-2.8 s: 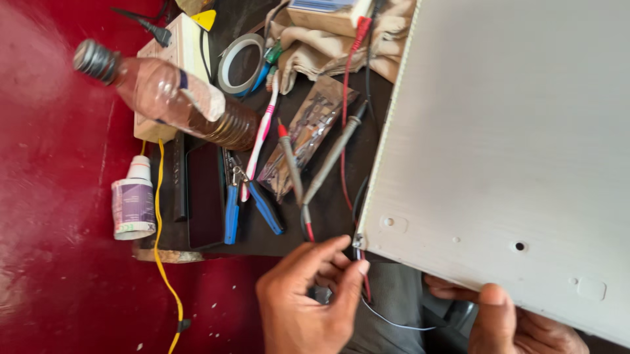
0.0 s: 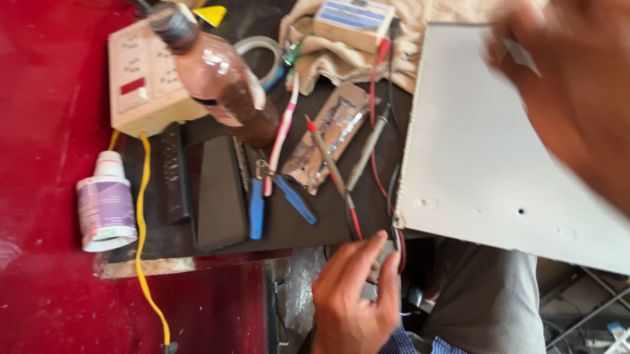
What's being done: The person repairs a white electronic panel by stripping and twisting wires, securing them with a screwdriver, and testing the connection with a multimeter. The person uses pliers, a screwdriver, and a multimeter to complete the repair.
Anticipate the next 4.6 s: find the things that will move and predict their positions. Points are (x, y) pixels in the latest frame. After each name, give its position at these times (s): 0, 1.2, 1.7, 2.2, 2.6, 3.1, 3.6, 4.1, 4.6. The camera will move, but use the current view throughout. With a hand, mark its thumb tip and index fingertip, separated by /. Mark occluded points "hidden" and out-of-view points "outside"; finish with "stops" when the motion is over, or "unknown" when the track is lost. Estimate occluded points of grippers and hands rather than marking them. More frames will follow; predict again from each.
metal tweezers: hidden (422, 296) (519, 311) (508, 307) (468, 305) (475, 294) (486, 289) (471, 285) (468, 282)
thin white wire with connector: (398, 246) hidden (430, 299) (432, 295) (430, 285) (431, 275) (430, 275) (430, 265) (429, 267)
left hand: (393, 251)/(382, 231) (436, 279)/(431, 243) (426, 274)/(423, 262) (430, 227)/(429, 203) (431, 226)/(432, 213) stops
right hand: (548, 37)/(539, 31) (417, 343)/(427, 348) (537, 304)/(475, 271) (469, 260)/(481, 257) (450, 258)/(458, 257) (449, 245)/(462, 248) (453, 244)/(468, 242) (446, 246)/(465, 245) (442, 248)/(462, 248)

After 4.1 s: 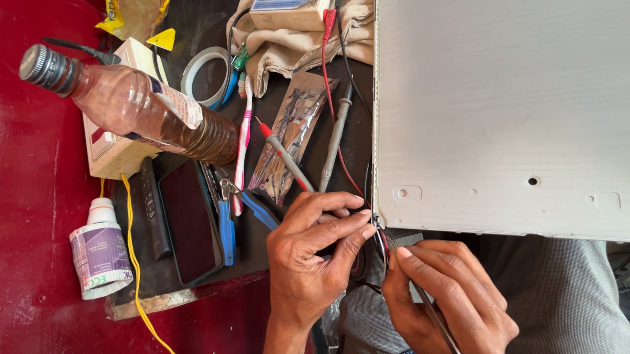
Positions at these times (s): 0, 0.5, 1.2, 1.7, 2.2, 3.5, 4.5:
metal tweezers: (421, 293) (419, 289) (419, 282) (413, 280) (412, 282) (505, 245) (427, 136)
thin white wire with connector: (383, 270) (382, 273) (382, 277) (384, 270) (383, 272) (382, 280) (359, 283)
right hand: (393, 246)/(408, 245) (390, 250)/(408, 248) (386, 252)/(403, 243) (393, 262)/(405, 252) (386, 258)/(398, 253) (436, 240)/(430, 227) (385, 172)/(397, 186)

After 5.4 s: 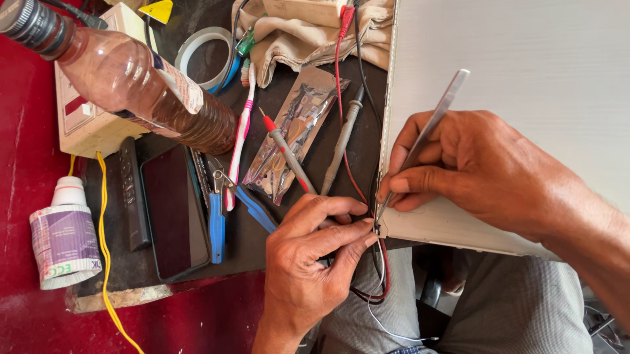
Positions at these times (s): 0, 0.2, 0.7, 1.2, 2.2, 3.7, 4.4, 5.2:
metal tweezers: (423, 141) (425, 141) (421, 143) (490, 144) outside outside (386, 340) (371, 314)
thin white wire with connector: (370, 303) (371, 304) (371, 307) (375, 309) (370, 317) outside outside outside
left hand: (373, 235)/(371, 221) (374, 235)/(372, 220) (375, 235)/(373, 222) (370, 232)/(368, 220) (365, 318)/(375, 300) (269, 336)/(267, 309) (292, 347)/(288, 336) (257, 290)/(266, 284)
right hand: (393, 182)/(396, 192) (392, 182)/(398, 191) (387, 180)/(395, 176) (445, 177)/(448, 159) outside/(382, 348) outside/(369, 343) (318, 329)/(324, 323) (310, 289)/(311, 285)

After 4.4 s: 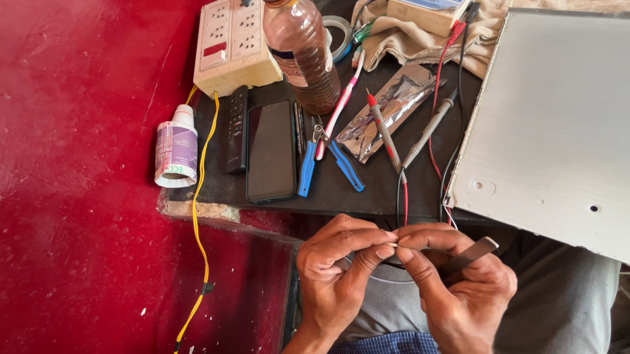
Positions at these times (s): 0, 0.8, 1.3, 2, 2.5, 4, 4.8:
metal tweezers: (461, 261) (458, 235) (457, 221) (451, 229) (448, 236) (449, 219) (431, 209)
thin white wire with connector: (397, 282) (384, 260) (388, 262) (384, 275) (382, 282) (386, 307) (385, 299)
left hand: (391, 245)/(390, 236) (367, 203)/(373, 201) (368, 205)/(377, 204) (371, 216)/(374, 210) (369, 221)/(371, 214) (375, 240)/(380, 233) (371, 236)/(375, 232)
right hand: (401, 247)/(409, 243) (409, 212)/(412, 207) (394, 213)/(400, 205) (388, 221)/(392, 213) (384, 226)/(388, 217) (392, 212)/(394, 203) (383, 213)/(375, 211)

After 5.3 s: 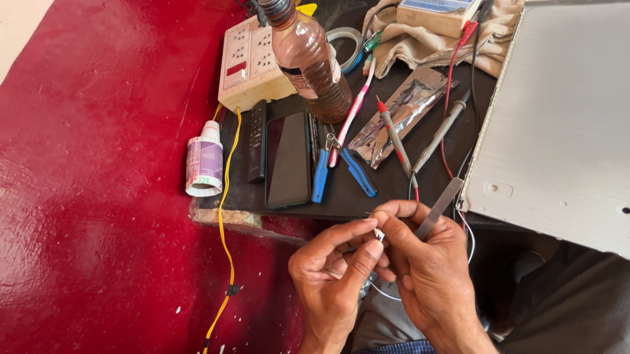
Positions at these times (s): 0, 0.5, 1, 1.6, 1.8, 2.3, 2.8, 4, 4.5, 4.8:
metal tweezers: (437, 211) (461, 239) (459, 255) (457, 257) (458, 253) (454, 251) (455, 265) (454, 278) (449, 290) (467, 278)
thin white wire with connector: (391, 297) (390, 291) (392, 288) (390, 274) (390, 273) (381, 277) (376, 293) (387, 286) (388, 285) (396, 273)
left hand: (376, 244)/(372, 224) (372, 240)/(366, 227) (372, 241)/(365, 232) (377, 242)/(370, 233) (378, 243)/(367, 221) (386, 245)/(379, 235) (385, 239)/(381, 234) (387, 241)/(385, 240) (390, 243)/(386, 244) (392, 246)/(386, 237)
right hand: (388, 215)/(378, 217) (398, 231)/(395, 224) (391, 238)/(393, 232) (394, 238)/(396, 235) (396, 236)/(400, 235) (396, 239)/(404, 238) (394, 237)/(402, 236) (406, 240)/(411, 238) (406, 243)/(412, 238) (408, 240)/(414, 234)

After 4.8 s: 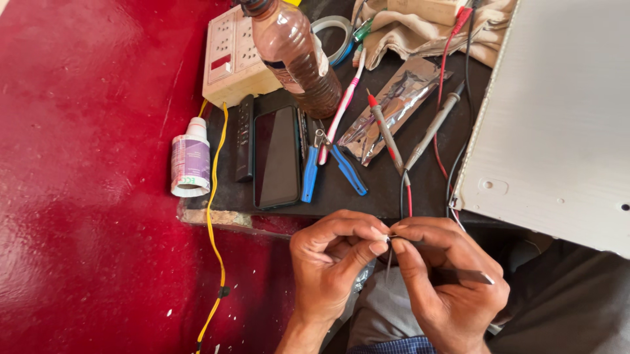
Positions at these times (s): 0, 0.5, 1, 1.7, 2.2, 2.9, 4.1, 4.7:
metal tweezers: (463, 275) (472, 261) (464, 260) (450, 270) (454, 257) (450, 269) (424, 276) (441, 267)
thin white wire with connector: (388, 271) (389, 281) (376, 292) (376, 292) (381, 266) (381, 299) (369, 285) (382, 295)
left hand: (384, 243)/(377, 234) (379, 245)/(374, 233) (378, 240)/(374, 229) (369, 240)/(367, 239) (371, 248)/(365, 231) (356, 242)/(355, 227) (354, 245)/(343, 230) (370, 243)/(368, 235)
right hand: (400, 236)/(406, 230) (401, 237)/(407, 229) (396, 238)/(400, 232) (382, 244)/(387, 236) (393, 241)/(395, 239) (388, 244)/(392, 238) (372, 251)/(373, 247) (385, 243)/(387, 241)

